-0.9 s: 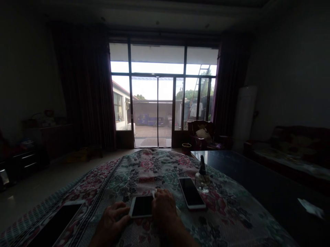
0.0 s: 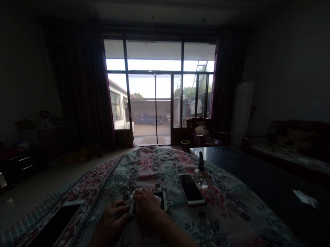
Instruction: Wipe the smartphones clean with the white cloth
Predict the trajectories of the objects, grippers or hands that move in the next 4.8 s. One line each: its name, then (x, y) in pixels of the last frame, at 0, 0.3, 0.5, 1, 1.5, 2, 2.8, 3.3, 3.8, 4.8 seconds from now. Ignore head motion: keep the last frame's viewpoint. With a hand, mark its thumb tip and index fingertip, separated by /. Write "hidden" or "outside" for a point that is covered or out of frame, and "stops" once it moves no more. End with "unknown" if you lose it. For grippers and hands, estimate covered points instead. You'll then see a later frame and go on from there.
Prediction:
white smartphone: (154, 201) (144, 204) (145, 204) (157, 200) (143, 204) (145, 204) (149, 200) (145, 202) stops
white cloth: (157, 200) (151, 194) (154, 193) (154, 201) (150, 200) (154, 200) (142, 205) (155, 203) (159, 202) (159, 200)
right hand: (137, 205)/(131, 203) (157, 201)/(149, 197) (160, 203)/(152, 195) (133, 209)/(129, 206) (156, 212)/(147, 201) (161, 220)/(150, 203) (139, 220)/(135, 207) (157, 218)/(150, 204) (164, 220)/(155, 203) (162, 212)/(155, 200)

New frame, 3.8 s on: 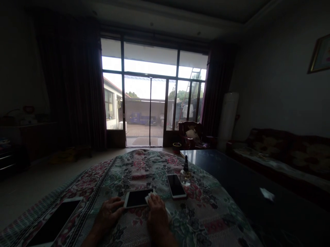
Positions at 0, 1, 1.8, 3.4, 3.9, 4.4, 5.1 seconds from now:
white smartphone: (138, 198) (138, 199) (135, 200) (145, 195) (146, 196) (138, 199) (137, 201)
white cloth: (150, 198) (150, 196) (140, 193) (151, 201) (148, 200) (148, 197) (148, 193)
left hand: (124, 206)/(125, 203) (124, 206)/(124, 203) (125, 206)/(123, 203) (124, 207)/(125, 204) (124, 208)/(125, 204) (124, 207)/(125, 204) (132, 212)/(133, 191)
right hand: (153, 211)/(146, 198) (151, 205)/(146, 196) (140, 203)/(137, 194) (130, 206)/(126, 205) (128, 202)/(123, 201) unknown

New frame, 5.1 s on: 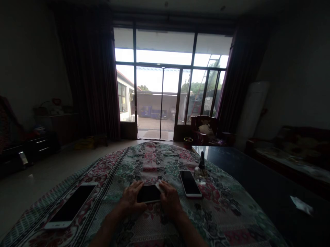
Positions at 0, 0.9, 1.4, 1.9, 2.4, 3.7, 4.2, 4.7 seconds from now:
white smartphone: (148, 193) (146, 188) (146, 187) (143, 188) stops
white cloth: (159, 187) (166, 192) (160, 194) (161, 199) (162, 202) (163, 200) stops
left hand: (143, 203)/(145, 183) (148, 200)/(151, 180) (146, 196)/(150, 177) stops
right hand: (164, 194)/(157, 183) (168, 184)/(164, 177) (160, 180)/(156, 179) (156, 182)/(154, 183) (155, 185)/(155, 186) (157, 186)/(155, 181) (154, 183)/(151, 180) (154, 182)/(151, 179)

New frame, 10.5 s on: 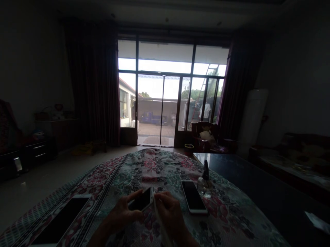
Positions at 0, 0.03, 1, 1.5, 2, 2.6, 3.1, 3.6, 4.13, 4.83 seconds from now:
white smartphone: (141, 200) (141, 200) (141, 201) (141, 201) (140, 201) (141, 201) (142, 201) (141, 201) (138, 201) (136, 217)
white cloth: (158, 216) (158, 216) (159, 217) (159, 216) (158, 217) (159, 215) (160, 215) (159, 218) (162, 222) (162, 225)
left hand: (139, 214)/(144, 190) (139, 214)/(145, 190) (140, 214)/(145, 190) (141, 214)/(146, 191) (140, 213)/(145, 190) (141, 212)/(145, 190) (141, 214)/(145, 191) (141, 213)/(146, 191) (139, 211)/(134, 192) (129, 211)/(134, 203)

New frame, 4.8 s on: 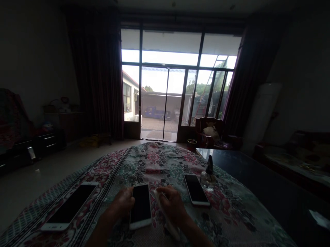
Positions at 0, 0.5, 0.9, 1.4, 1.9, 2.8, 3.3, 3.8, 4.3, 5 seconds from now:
white smartphone: (140, 205) (154, 207) (153, 204) (150, 194) (150, 189) stops
white cloth: (166, 214) (172, 207) (172, 205) (173, 205) (169, 211) (170, 213) (170, 213) (169, 212) (169, 213) (167, 215)
left hand: (134, 199)/(138, 192) (144, 217)/(158, 190) (152, 221)/(158, 189) (150, 206)/(154, 181) (149, 199)/(154, 179) (150, 199)/(156, 179) (150, 199)/(155, 178) (151, 198)/(155, 178) stops
right hand: (162, 193)/(155, 190) (168, 186)/(163, 183) (169, 186)/(164, 182) (170, 185)/(166, 181) (164, 185)/(160, 185) (164, 186)/(159, 186) (164, 187)/(159, 187) stops

